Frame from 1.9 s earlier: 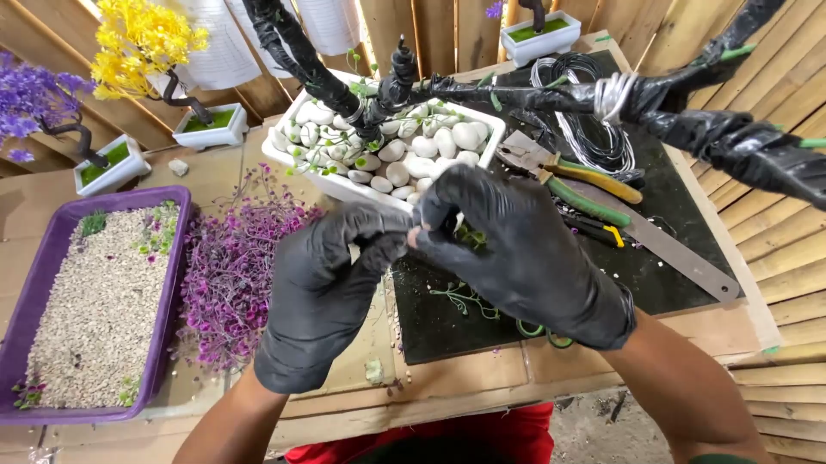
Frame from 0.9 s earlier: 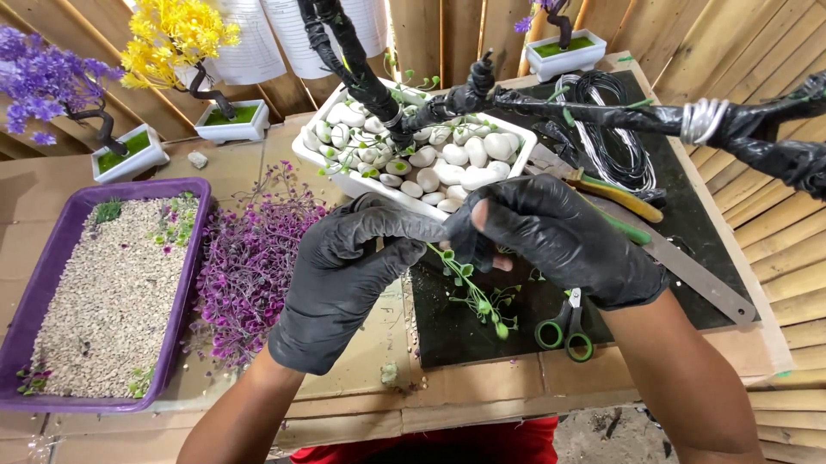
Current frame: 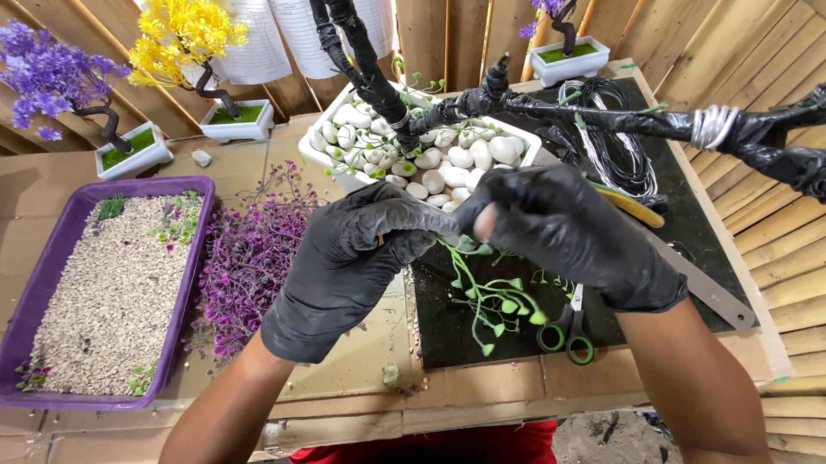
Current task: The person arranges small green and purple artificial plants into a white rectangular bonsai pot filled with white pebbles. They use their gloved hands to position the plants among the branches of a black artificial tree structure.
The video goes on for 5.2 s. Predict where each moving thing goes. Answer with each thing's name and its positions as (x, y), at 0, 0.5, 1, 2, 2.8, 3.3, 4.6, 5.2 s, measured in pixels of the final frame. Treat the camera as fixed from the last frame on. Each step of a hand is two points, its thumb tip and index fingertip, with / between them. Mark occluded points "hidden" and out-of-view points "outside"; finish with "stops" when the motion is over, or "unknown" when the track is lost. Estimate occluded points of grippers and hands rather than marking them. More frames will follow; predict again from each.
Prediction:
green artificial leafy sprig: (490, 296) (479, 254) (458, 182) (450, 179) (445, 177) (445, 176) hidden hidden
left hand: (434, 235)/(442, 223) (372, 190)/(381, 160) (334, 118)/(312, 72) (375, 134)/(369, 125) (387, 136)/(390, 115) (396, 132)/(394, 121) (388, 135)/(390, 116) (388, 138)/(396, 121)
right hand: (484, 219)/(468, 234) (467, 211)/(456, 199) (510, 104)/(473, 105) (472, 108)/(434, 107) (474, 120)/(446, 131) (436, 134)/(434, 112) (451, 142)/(444, 157) (450, 138)/(447, 158)

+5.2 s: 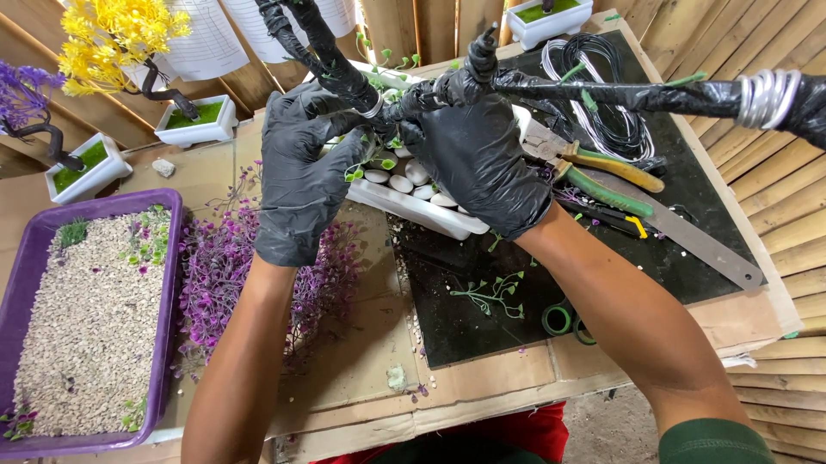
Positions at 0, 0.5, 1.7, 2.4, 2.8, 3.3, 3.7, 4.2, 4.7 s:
green artificial leafy sprig: (492, 295) (492, 295) (492, 295) (492, 295) (492, 295) (492, 295) (499, 292) (510, 287) (521, 281)
left hand: (360, 128)/(367, 108) (364, 133)/(368, 113) (365, 134)/(367, 116) (370, 137)/(370, 116) (300, 163)/(299, 141) (412, 265)/(404, 257) (432, 215)/(448, 237) (467, 260)/(470, 261) (475, 284)/(473, 276)
right hand: (430, 120)/(429, 143) (436, 109)/(425, 120) (395, 148)/(417, 133) (400, 150)/(420, 133) (475, 100)/(497, 68) (500, 304)/(507, 283) (485, 294)/(487, 278) (524, 279)/(525, 263) (510, 344)/(508, 262)

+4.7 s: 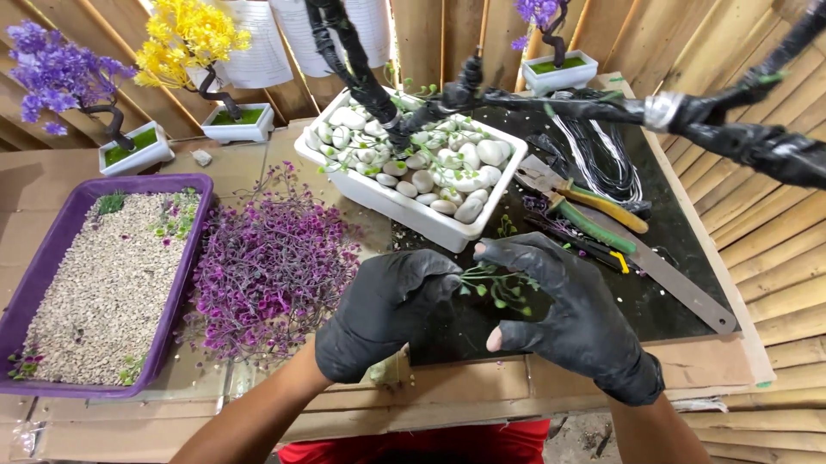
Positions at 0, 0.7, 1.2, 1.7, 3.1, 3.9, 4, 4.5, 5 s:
green artificial leafy sprig: (501, 286) (486, 252) (493, 260) (483, 205) (450, 172) (437, 162) stops
green artificial leafy sprig: (545, 265) (545, 265) (545, 265) (545, 265) (545, 265) (545, 265) (545, 265) (530, 282) (543, 253)
left hand: (455, 275)/(455, 269) (413, 236)/(423, 248) (434, 224)/(438, 228) (386, 213)/(392, 214) (371, 195)/(375, 205) (371, 214)/(381, 214) (369, 222)/(382, 211) (462, 298)/(466, 286) (455, 303)/(453, 286)
right hand: (478, 330)/(484, 255) (498, 228)/(496, 177) (466, 268)/(459, 220) (471, 191)/(457, 153) (452, 149)/(445, 130) (512, 154)/(516, 130) (558, 169)/(564, 152) (526, 271)/(536, 259) (549, 247)/(553, 231)

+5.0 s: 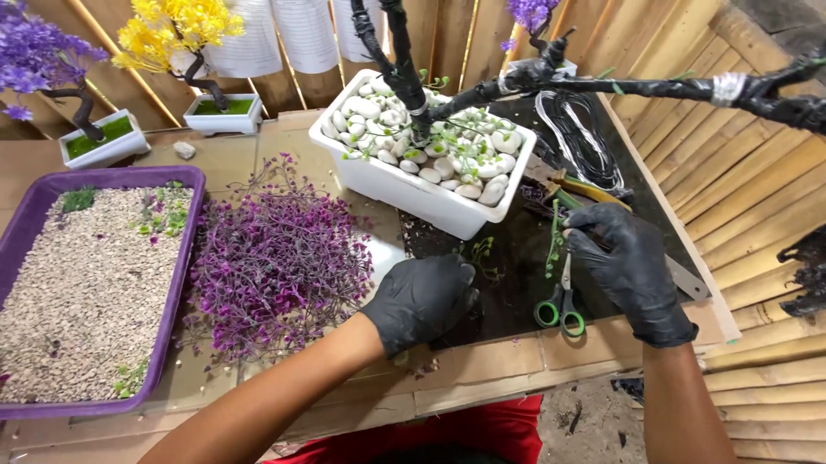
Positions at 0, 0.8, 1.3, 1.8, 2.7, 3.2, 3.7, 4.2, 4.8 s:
green artificial leafy sprig: (556, 240) (470, 248) (519, 230) (565, 214) (472, 78) (478, 71) (489, 66) (486, 80) (481, 55)
left hand: (474, 291)/(469, 276) (453, 248)/(461, 245) (469, 227)/(467, 219) (525, 227)/(521, 215) (443, 264)/(432, 262) (448, 246)/(431, 253) (430, 263)/(426, 257) (433, 265)/(431, 257) (425, 235)/(423, 229)
right hand: (563, 233)/(566, 219) (499, 262)/(492, 238) (551, 243)/(568, 215) (542, 240)/(543, 237) (469, 97)/(481, 98) (468, 89)/(466, 90) (486, 99)/(471, 92) (505, 131)/(491, 112) (485, 102)/(467, 88)

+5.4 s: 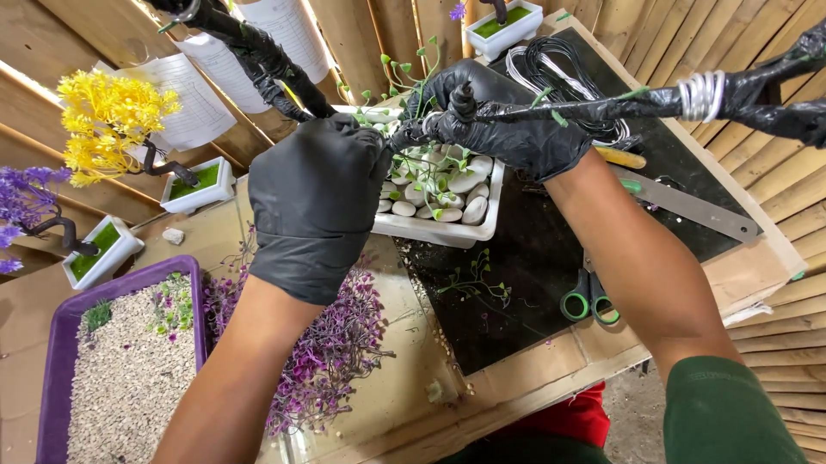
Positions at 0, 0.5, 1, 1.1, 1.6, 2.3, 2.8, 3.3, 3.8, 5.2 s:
green artificial leafy sprig: (407, 72) (408, 95) stops
green artificial leafy sprig: (475, 280) (475, 280) (475, 280) (476, 262) (442, 292) (360, 273) (314, 251) hidden hidden hidden
left hand: (377, 139)/(353, 184) (349, 184)/(331, 213) (445, 277)/(444, 298) (435, 280)/(440, 282) (432, 311)/(430, 308) (320, 363)/(265, 279) (378, 283)/(353, 308) (321, 152)/(308, 179) (353, 145)/(342, 156) (350, 147)/(340, 169)
right hand: (425, 119)/(427, 122) (466, 102)/(448, 91) (552, 221)/(545, 217) (541, 273)/(531, 262) (463, 322)/(462, 255) (407, 296)/(409, 271) (392, 290)/(388, 270) (498, 239)/(498, 219) (488, 211)/(497, 207) (473, 149)/(479, 112)

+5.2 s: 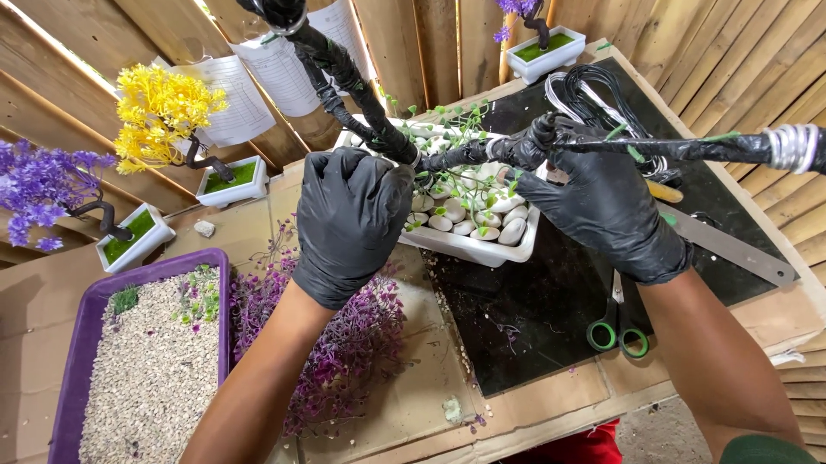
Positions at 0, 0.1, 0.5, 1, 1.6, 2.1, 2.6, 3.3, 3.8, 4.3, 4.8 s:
left hand: (400, 166)/(387, 187) (400, 167)/(387, 184) (404, 171)/(388, 180) (410, 169)/(399, 173) (413, 168)/(405, 168) (381, 212)/(382, 167) (363, 215)/(368, 177) (414, 204)/(416, 191) (401, 226)/(406, 170) (345, 359)/(311, 307) (364, 350)/(333, 296)
right hand: (513, 175)/(522, 140) (509, 173)/(519, 140) (501, 155)/(504, 146) (462, 133)/(463, 132) (505, 136)/(470, 91) (494, 158)/(513, 85) (526, 247)/(523, 233) (539, 305)/(534, 288) (547, 324)/(549, 311) (508, 361)/(507, 342) (511, 279)/(544, 256)

